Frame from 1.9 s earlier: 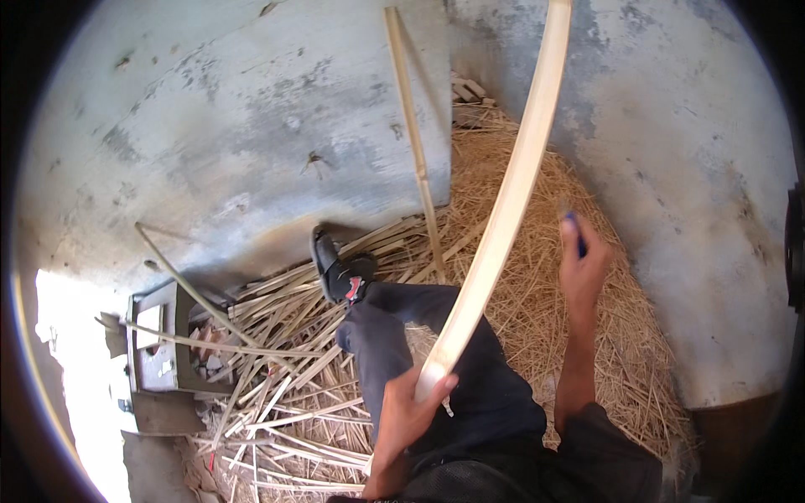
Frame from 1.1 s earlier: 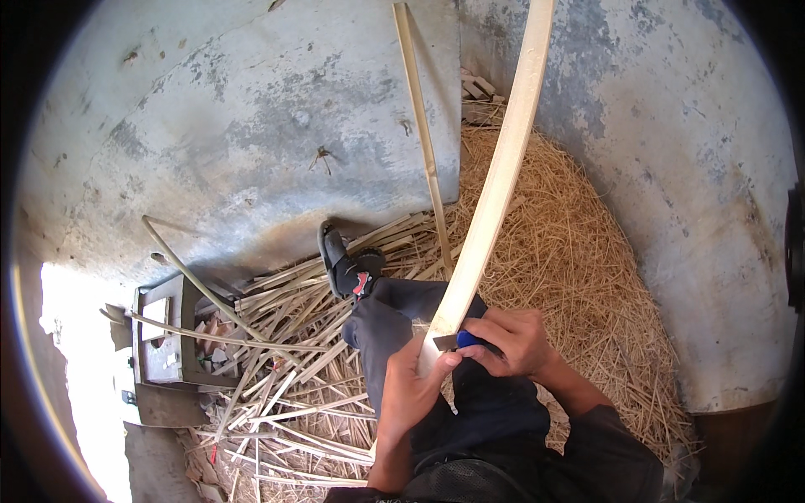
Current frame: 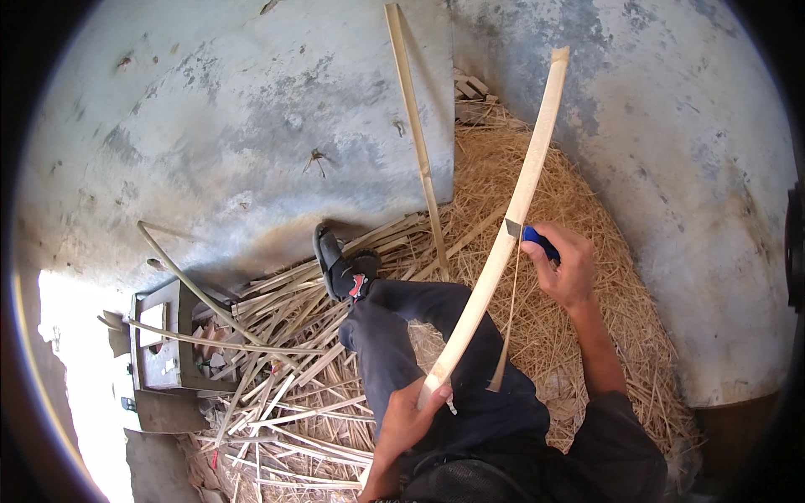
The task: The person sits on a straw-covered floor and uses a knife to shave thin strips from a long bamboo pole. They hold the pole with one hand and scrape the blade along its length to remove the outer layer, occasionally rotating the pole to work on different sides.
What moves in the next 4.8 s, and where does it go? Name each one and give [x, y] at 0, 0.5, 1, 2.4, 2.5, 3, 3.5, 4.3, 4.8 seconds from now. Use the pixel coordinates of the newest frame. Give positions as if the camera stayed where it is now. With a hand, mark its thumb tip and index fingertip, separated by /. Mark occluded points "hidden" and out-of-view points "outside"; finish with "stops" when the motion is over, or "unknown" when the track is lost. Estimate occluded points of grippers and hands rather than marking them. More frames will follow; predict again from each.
long wide bamboo slat: [487, 284] [474, 284] [476, 294] [397, 310] [405, 290] [413, 264] [424, 255] [432, 263] [444, 275]
blue utility knife: [536, 239] [525, 251] [554, 209] [585, 237] [561, 285] [529, 353] [530, 360] [531, 374] [531, 374]
left hand: [446, 385]/[442, 388] [431, 381]/[418, 370] [417, 401]/[404, 392] [360, 407]/[341, 401] [368, 396]/[348, 389] [390, 360]/[361, 353] [418, 349]/[390, 341] [412, 368]/[388, 361] [404, 374]/[413, 377]
right hand: [525, 241]/[533, 229] [509, 255]/[518, 243] [542, 211]/[546, 199] [577, 238]/[583, 236] [553, 287]/[558, 285] [526, 355]/[534, 353] [507, 356]/[533, 342] [496, 369]/[512, 357] [494, 369]/[510, 357]

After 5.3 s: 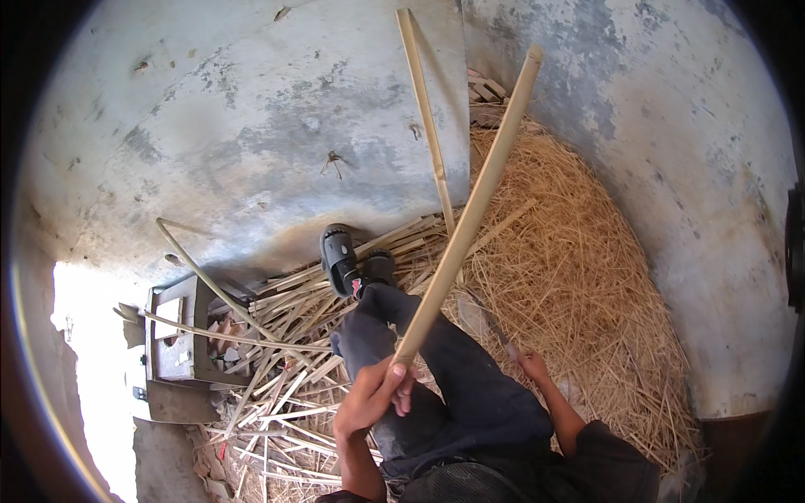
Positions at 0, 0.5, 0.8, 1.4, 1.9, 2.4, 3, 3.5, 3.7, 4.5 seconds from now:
long wide bamboo slat: [440, 284] [337, 310] [312, 319] [402, 215] [418, 218] [435, 200] [457, 205] [441, 208] [450, 208] [454, 215]
machete: [496, 329] [535, 317] [551, 322] [537, 333] [556, 283] [498, 278] [490, 296] [476, 291] [498, 258] [484, 278]
left hand: [400, 364]/[412, 375] [310, 352]/[292, 324] [316, 331]/[305, 322] [416, 259]/[417, 250] [435, 258]/[454, 245] [434, 246]/[458, 245] [449, 221]/[410, 202] [421, 90]/[449, 140] [414, 98]/[440, 153] [426, 109]/[451, 170]
right hand: [514, 355]/[525, 357] [549, 335]/[542, 348] [576, 340]/[565, 354] [543, 366]/[555, 365] [580, 323]/[565, 336] [510, 342]/[497, 345] [484, 343]/[471, 328] [474, 350]/[469, 344] [488, 336]/[489, 349] [476, 317]/[484, 346]

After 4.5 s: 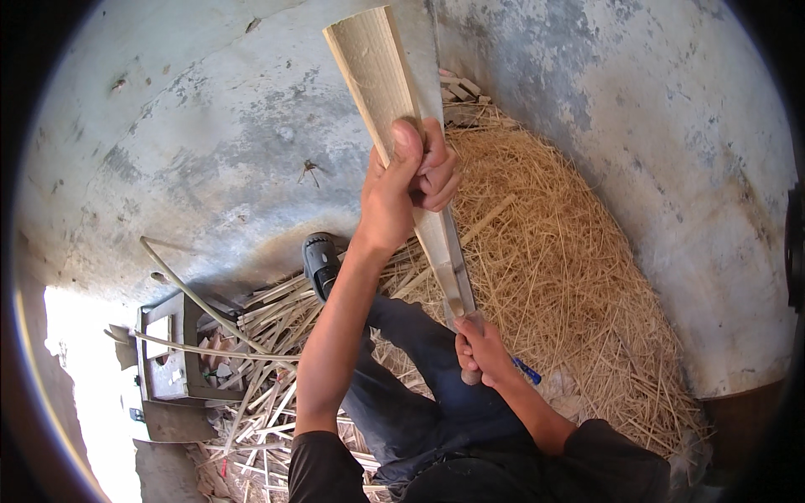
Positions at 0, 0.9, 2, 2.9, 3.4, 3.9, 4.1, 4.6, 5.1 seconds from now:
long wide bamboo slat: [425, 216] [436, 207] [443, 214] [443, 197] [437, 197] stops
machete: [460, 277] [491, 237] [470, 269] [547, 221] [526, 220] [484, 243] [471, 274] [472, 255] [468, 262]
left hand: [390, 113]/[420, 172] [415, 94]/[438, 150] [417, 105]/[441, 158] outside/[397, 14] outside/[384, 14] outside/[387, 14] outside/[385, 12] outside/[376, 20] outside/[378, 16]
right hand: [460, 316]/[471, 344] [477, 320]/[484, 337] [471, 330]/[480, 339] [496, 316]/[500, 324] [480, 311]/[490, 321] [465, 315]/[478, 324] [464, 327]/[475, 335] [471, 319]/[481, 328] [463, 327]/[476, 336]

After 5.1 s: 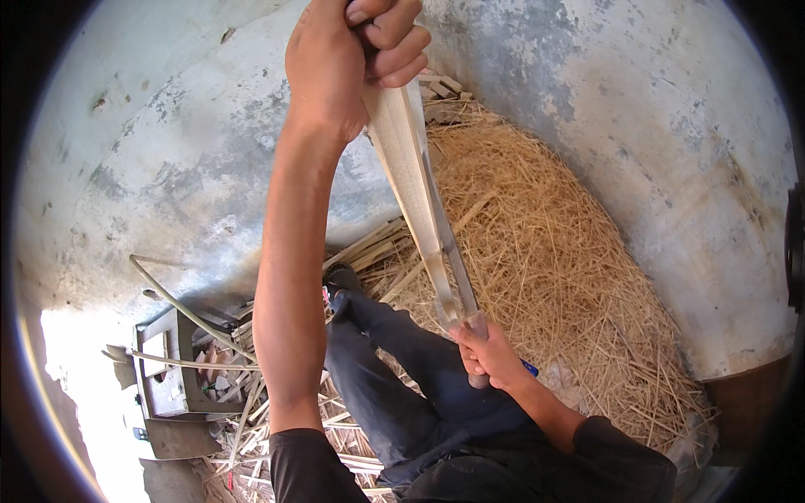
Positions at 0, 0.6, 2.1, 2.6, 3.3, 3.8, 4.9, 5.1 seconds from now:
long wide bamboo slat: [414, 195] [400, 194] [395, 194] [395, 193] [392, 194] [398, 199] stops
machete: [454, 262] [466, 312] [444, 247] [449, 253] [464, 250] [468, 246] [540, 219] [445, 248]
left hand: outside/[343, 19] outside/[317, 28] [293, 5]/[318, 42] [290, 3]/[313, 38] outside/[306, 33] outside/[312, 33] outside/[338, 29] outside/[342, 25]
right hand: [453, 327]/[468, 336] [465, 351]/[473, 355] [466, 302]/[457, 328] [469, 304]/[460, 330] [483, 298]/[470, 323] [492, 295]/[476, 327] [525, 295]/[494, 320] [478, 312]/[461, 341]

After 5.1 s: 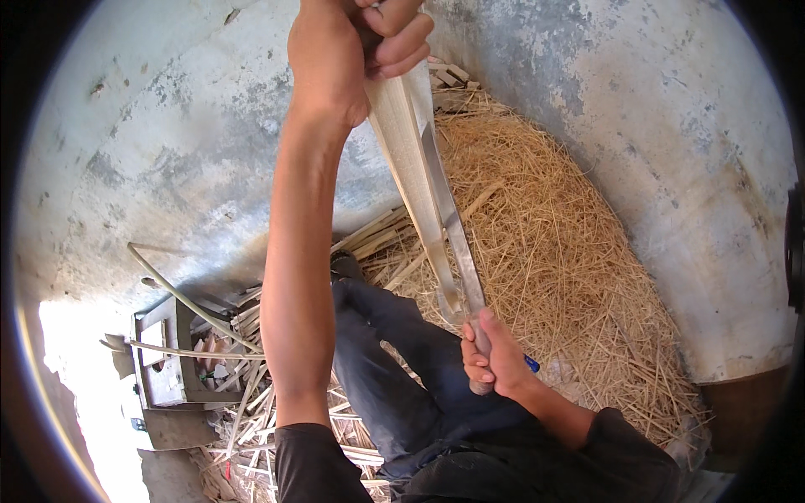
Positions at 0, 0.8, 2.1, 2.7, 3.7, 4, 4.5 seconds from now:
long wide bamboo slat: [416, 191] [427, 193] [418, 197] [396, 191] [398, 190] [420, 198] [424, 199]
machete: [455, 239] [526, 210] [455, 284] [488, 254] [446, 258] [442, 270] [454, 289]
left hand: outside outside outside/[351, 3] outside/[315, 15] outside/[339, 11] outside/[361, 5] outside/[369, 2]
right hand: [487, 306]/[468, 335] [507, 288]/[486, 315] [465, 308]/[466, 330] [509, 295]/[494, 320] [467, 295]/[463, 321] [469, 311]/[461, 336] [471, 315]/[465, 340]

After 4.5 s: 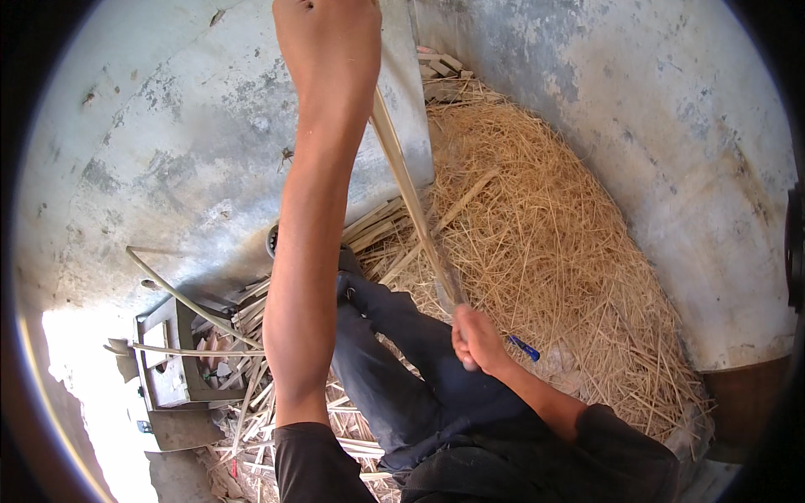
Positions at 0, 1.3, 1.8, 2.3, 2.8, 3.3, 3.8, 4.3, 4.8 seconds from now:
long wide bamboo slat: [407, 189] [381, 190] [346, 221] [354, 220] [375, 205] [371, 212] [356, 224] [316, 251] [310, 272]
machete: [450, 279] [474, 271] [493, 251] [460, 264] [435, 268] [458, 277] [474, 288] [463, 295] [455, 299]
left hand: outside outside/[288, 14] [251, 271]/[275, 142] [360, 204]/[379, 230] [385, 187]/[403, 208] [379, 198]/[397, 230] [359, 227]/[384, 246] [307, 237]/[337, 255] [284, 259]/[315, 273]
right hand: [468, 306]/[463, 331] [481, 295]/[481, 316] [488, 299]/[489, 309] [468, 316]/[470, 330] [441, 320]/[447, 325] [475, 321]/[483, 323] [482, 333]/[487, 337] [469, 334]/[472, 338] [471, 338]/[477, 343]

